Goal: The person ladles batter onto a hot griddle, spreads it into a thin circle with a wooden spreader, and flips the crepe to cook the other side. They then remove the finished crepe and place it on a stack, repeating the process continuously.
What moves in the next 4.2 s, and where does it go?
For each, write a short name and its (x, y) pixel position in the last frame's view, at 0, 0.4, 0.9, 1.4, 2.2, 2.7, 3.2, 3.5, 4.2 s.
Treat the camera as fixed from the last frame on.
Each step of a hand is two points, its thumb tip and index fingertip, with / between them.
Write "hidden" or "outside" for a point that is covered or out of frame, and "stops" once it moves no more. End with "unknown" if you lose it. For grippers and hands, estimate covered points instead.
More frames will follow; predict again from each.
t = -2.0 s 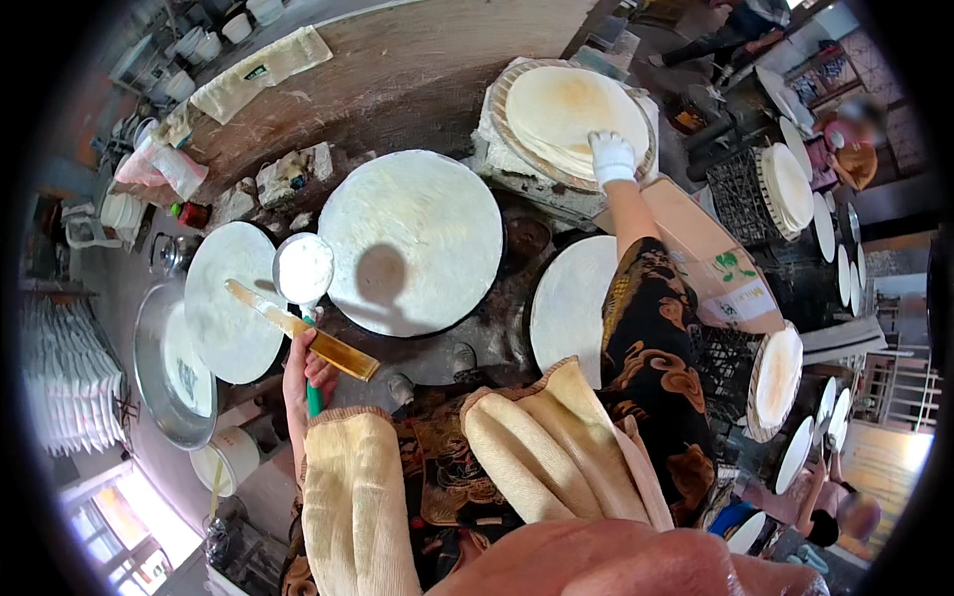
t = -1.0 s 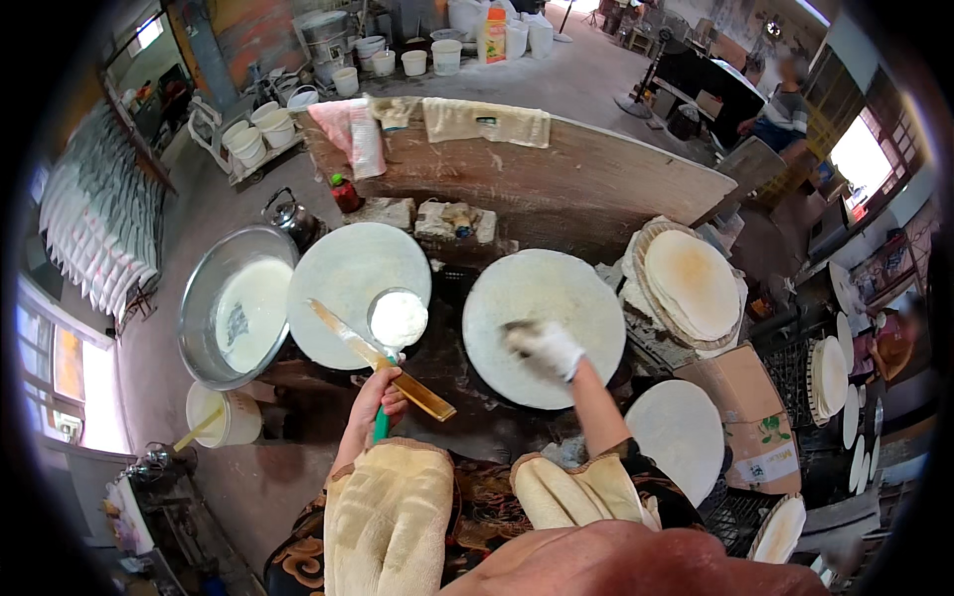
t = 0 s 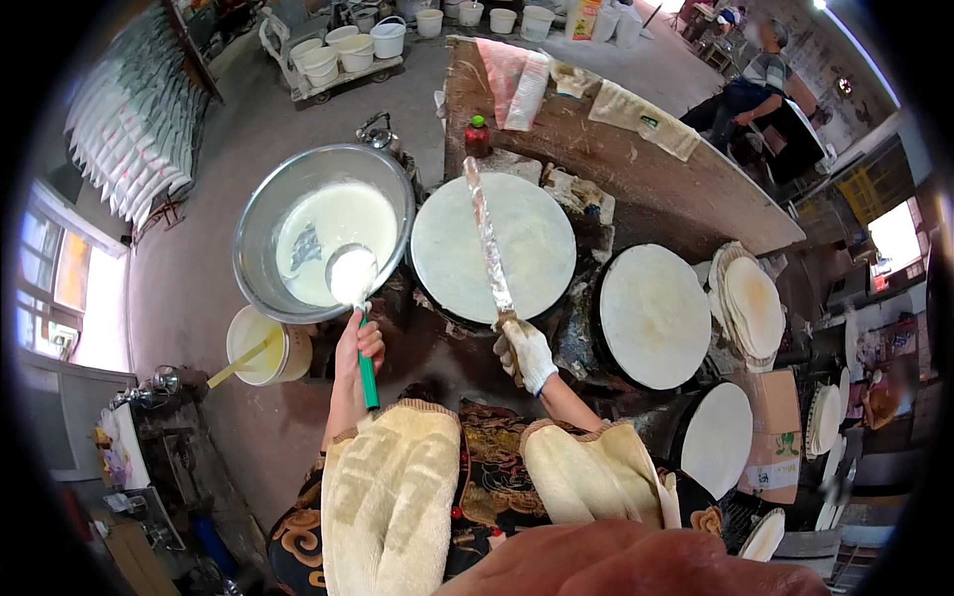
metal ladle with green handle: (356, 295) (318, 284) (319, 261) (329, 247) (233, 153) (202, 135) (291, 213) (341, 216) (563, 493)
long wooden spreader: (490, 256) (390, 257) (336, 271) (348, 267) (297, 178) (321, 166) (407, 263) (445, 257) (557, 531)
left hand: (354, 311)/(358, 326) (324, 290)/(319, 310) (327, 268)/(328, 271) (333, 258)/(334, 261) (235, 170)/(238, 171) (204, 153)/(208, 154) (283, 223)/(277, 233) (328, 227)/(330, 232) (542, 487)/(542, 491)
right hand: (509, 324)/(499, 330) (421, 297)/(423, 302) (358, 289)/(364, 291) (366, 288)/(374, 288) (330, 215)/(332, 215) (362, 199)/(362, 202) (447, 293)/(444, 298) (489, 327)/(499, 302) (505, 573)/(497, 557)

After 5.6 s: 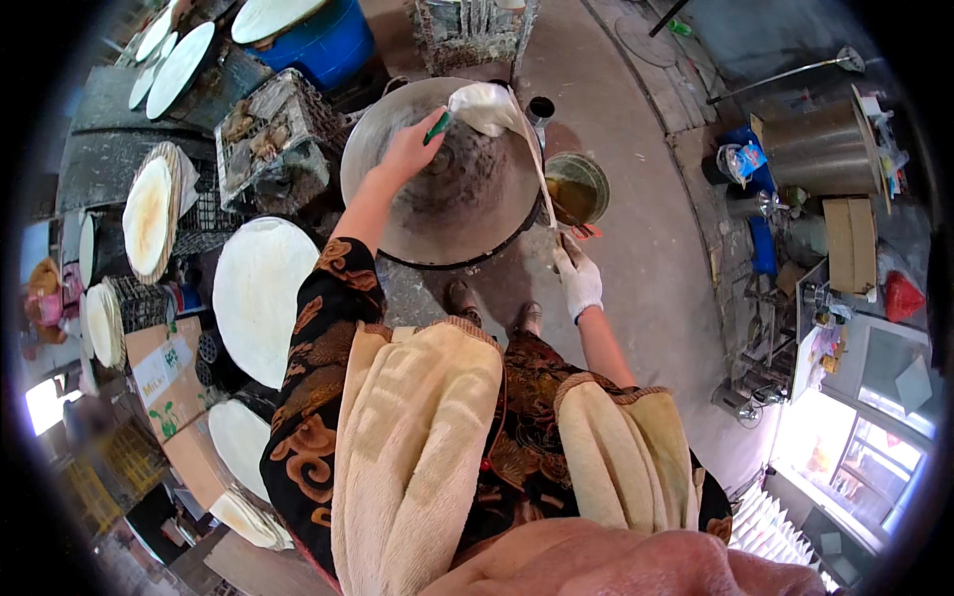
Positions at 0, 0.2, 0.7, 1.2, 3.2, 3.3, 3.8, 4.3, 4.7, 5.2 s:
metal ladle with green handle: (465, 110) (464, 114) (416, 109) (382, 132) (439, 275) (459, 265) (314, 382) (284, 415) stops
long wooden spreader: (540, 171) (513, 155) (493, 162) (454, 145) (443, 152) (439, 161) (426, 187) (496, 201) (429, 224) (426, 233)
left hand: (440, 131)/(444, 104) (429, 138)/(449, 110) (392, 151)/(400, 117) (374, 179)/(369, 145) (454, 315)/(433, 302) (468, 310)/(450, 291) (357, 387)/(346, 380) (301, 421)/(295, 406) (302, 434)/(299, 421) (311, 433)/(321, 436)
right hand: (559, 248)/(563, 238) (516, 222)/(520, 215) (500, 219)/(505, 208) (490, 205)/(489, 196) (490, 130)/(481, 133) (482, 133)/(476, 135) (475, 130)/(479, 132) (573, 240)/(567, 234) (484, 283)/(488, 266) (485, 274)/(492, 263)

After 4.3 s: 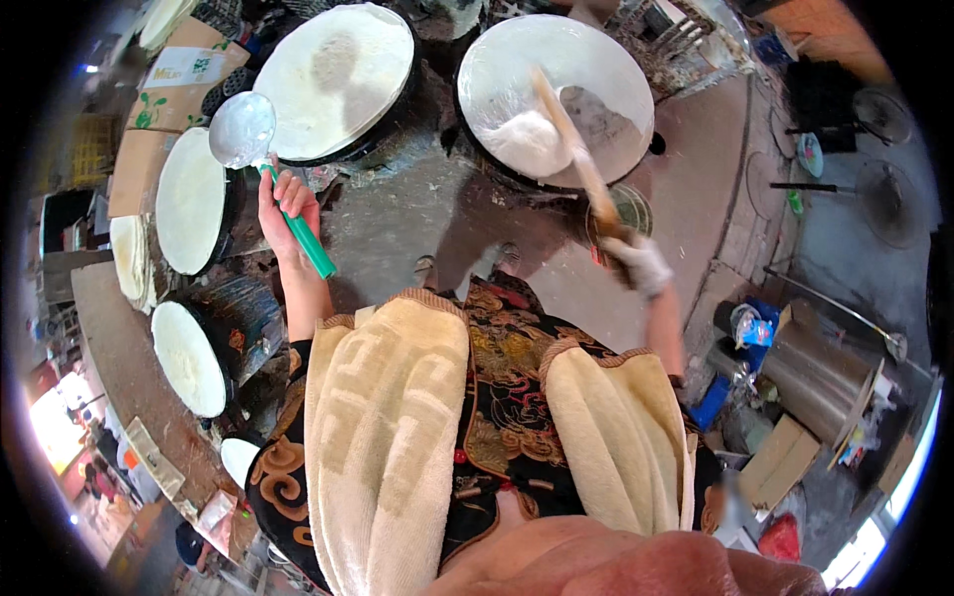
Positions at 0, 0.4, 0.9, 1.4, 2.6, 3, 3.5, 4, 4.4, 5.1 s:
metal ladle with green handle: (256, 153) (246, 158) (260, 149) (308, 128) (385, 98) (415, 100) (457, 149) (524, 80) (545, 81) (529, 71)
long wooden spreader: (578, 156) (512, 126) (506, 129) (505, 141) (601, 116) (617, 100) (626, 157) (602, 124) (568, 134) (559, 144)
left hand: (264, 172)/(273, 153) (254, 181)/(265, 165) (265, 182)/(273, 189) (302, 172)/(318, 161) (365, 147)/(383, 144) (394, 148)/(416, 139) (439, 175)/(440, 186) (519, 88)/(516, 98) (542, 99)/(540, 105) (531, 89)/(527, 97)
right hand: (610, 237)/(605, 232) (510, 208)/(522, 200) (518, 200)/(528, 200) (535, 216)/(545, 216) (622, 188)/(625, 184) (607, 163)/(624, 150) (609, 194)/(608, 186) (605, 167)/(605, 158) (552, 185)/(558, 173) (549, 207)/(556, 192)

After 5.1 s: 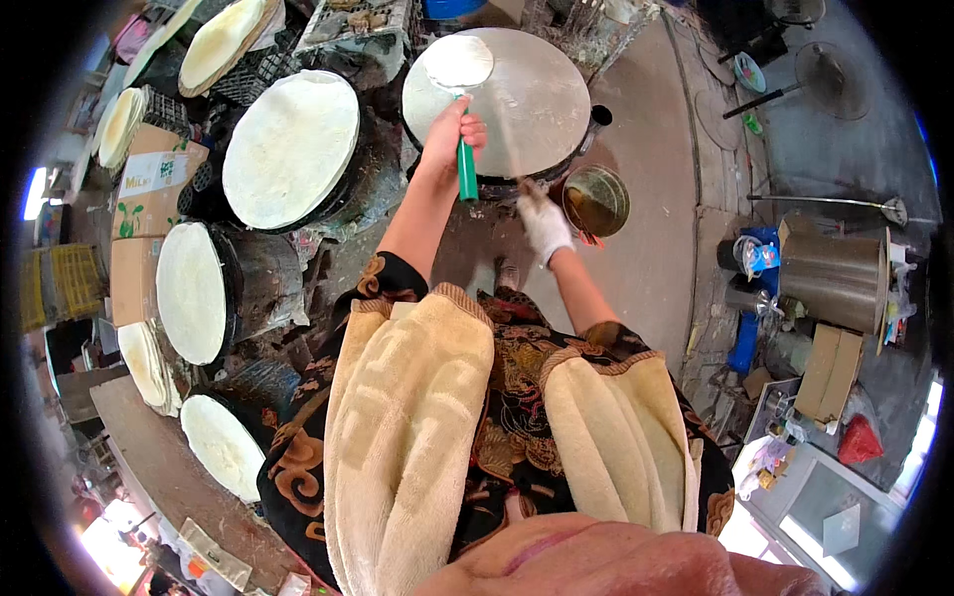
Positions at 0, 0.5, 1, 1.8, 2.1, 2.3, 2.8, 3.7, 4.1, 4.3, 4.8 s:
metal ladle with green handle: (461, 83) (330, 177) (294, 329) (338, 523) (326, 536) (312, 536) (279, 526) (255, 508) (257, 513) (246, 508) (215, 456)
long wooden spreader: (511, 142) (425, 160) (293, 361) (359, 526) (345, 538) (329, 537) (292, 526) (268, 511) (270, 517) (262, 514) (213, 440)
thin round crepe: (224, 446) (224, 446) (224, 446) (224, 446) (232, 433) (240, 421) (229, 435) (135, 371) (142, 365) stops
left hand: (467, 98)/(467, 107) (337, 189)/(340, 209) (322, 342)/(326, 350) (352, 517)/(362, 519) (339, 531)/(348, 533) (323, 531)/(331, 533) (287, 522)/(292, 523) (265, 505)/(270, 508) (268, 510)/(274, 514) (259, 508)/(265, 512) (219, 456)/(230, 458)
right hand: (522, 200)/(524, 185) (468, 221)/(466, 212) (340, 334)/(345, 330) (261, 435)/(265, 429) (199, 391)/(200, 384) (187, 387)/(178, 375) (182, 408)/(179, 397) (137, 358)/(137, 355) (158, 357)/(158, 356) (163, 367)/(160, 364) (231, 447)/(228, 436)

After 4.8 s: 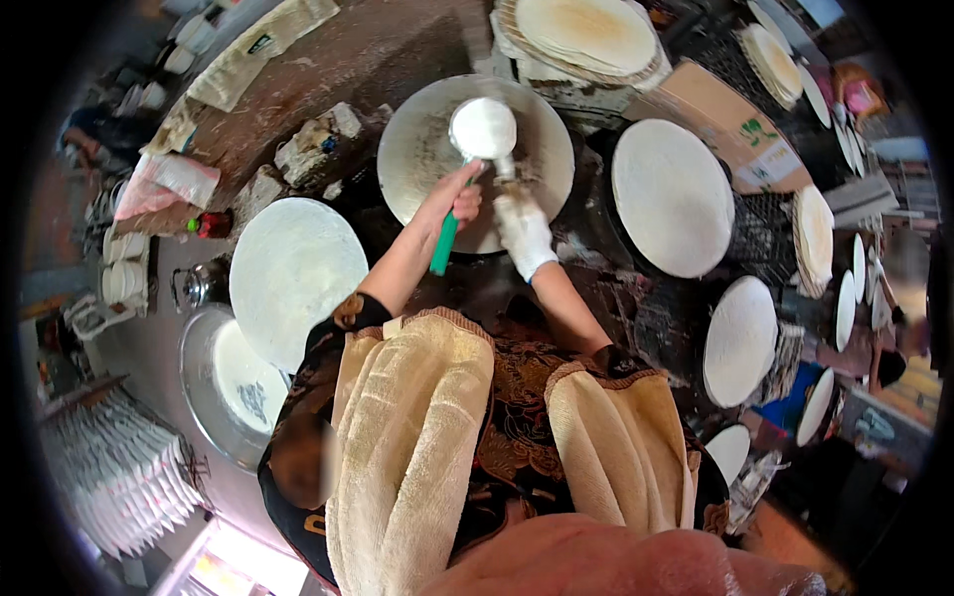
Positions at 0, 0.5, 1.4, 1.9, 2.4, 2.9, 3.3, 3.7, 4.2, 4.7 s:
metal ladle with green handle: (475, 152) (532, 124) (447, 100) (406, 121) (382, 159) (386, 203) (399, 239) (418, 258) (457, 249) (280, 350)
long wooden spreader: (504, 161) (562, 196) (545, 174) (548, 150) (508, 143) (472, 151) (456, 135) (435, 132) (443, 173) (452, 193)
left hand: (477, 164)/(470, 182) (527, 141)/(527, 143) (415, 129)/(433, 101) (386, 160)/(391, 129) (377, 207)/(368, 174) (395, 248)/(376, 220) (416, 281)/(391, 260) (436, 300)/(412, 280) (464, 301)/(437, 274) (312, 364)/(318, 365)
right hand: (499, 205)/(505, 191) (560, 242)/(553, 241) (538, 217)/(542, 206) (560, 185)/(554, 181) (545, 159)/(540, 160) (516, 151)/(510, 148) (506, 136)/(500, 134) (500, 123)/(492, 125) (516, 136)/(516, 138) (517, 140)/(515, 143)

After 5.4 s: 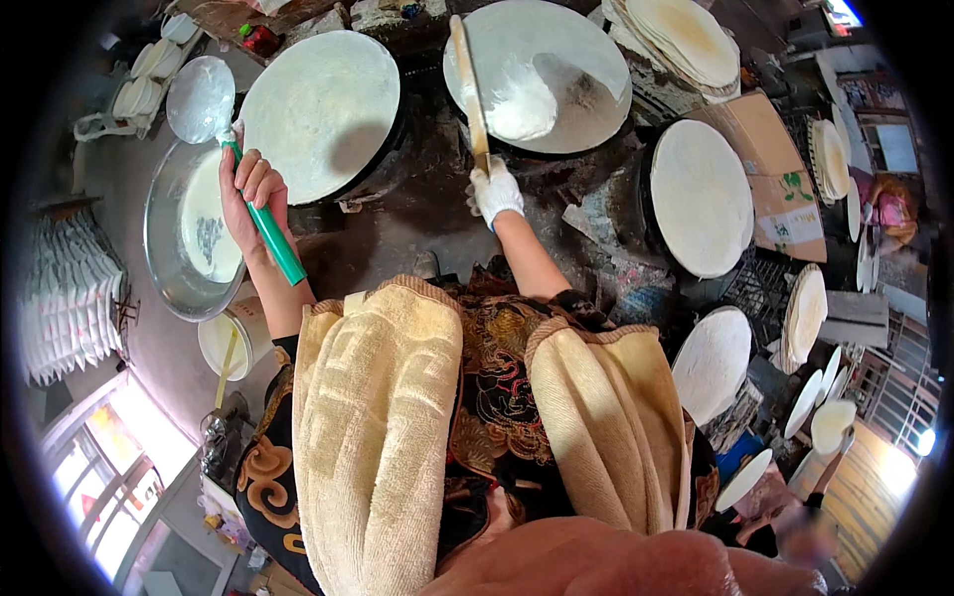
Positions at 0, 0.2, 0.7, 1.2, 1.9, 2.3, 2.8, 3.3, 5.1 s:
metal ladle with green handle: (215, 127) (208, 128) (232, 106) (298, 57) (392, 26) (436, 29) (465, 94) (467, 103) (517, 38)
long wooden spreader: (470, 97) (540, 133) (519, 115) (522, 122) (608, 90) (622, 77) (591, 91) (629, 102) (510, 135)
left hand: (224, 155)/(238, 128) (219, 161)/(231, 134) (246, 152)/(262, 115) (296, 115)/(323, 77) (379, 84)/(410, 56) (418, 82)/(449, 60) (452, 120)/(468, 114) (459, 122)/(470, 122) (505, 56)/(509, 66)
right hand: (476, 175)/(477, 171) (540, 198)/(550, 193) (538, 181)/(545, 177) (561, 186)/(566, 182) (631, 148)/(636, 152) (639, 143)/(647, 141) (585, 129)/(580, 122) (618, 139)/(613, 132) (531, 183)/(530, 174)

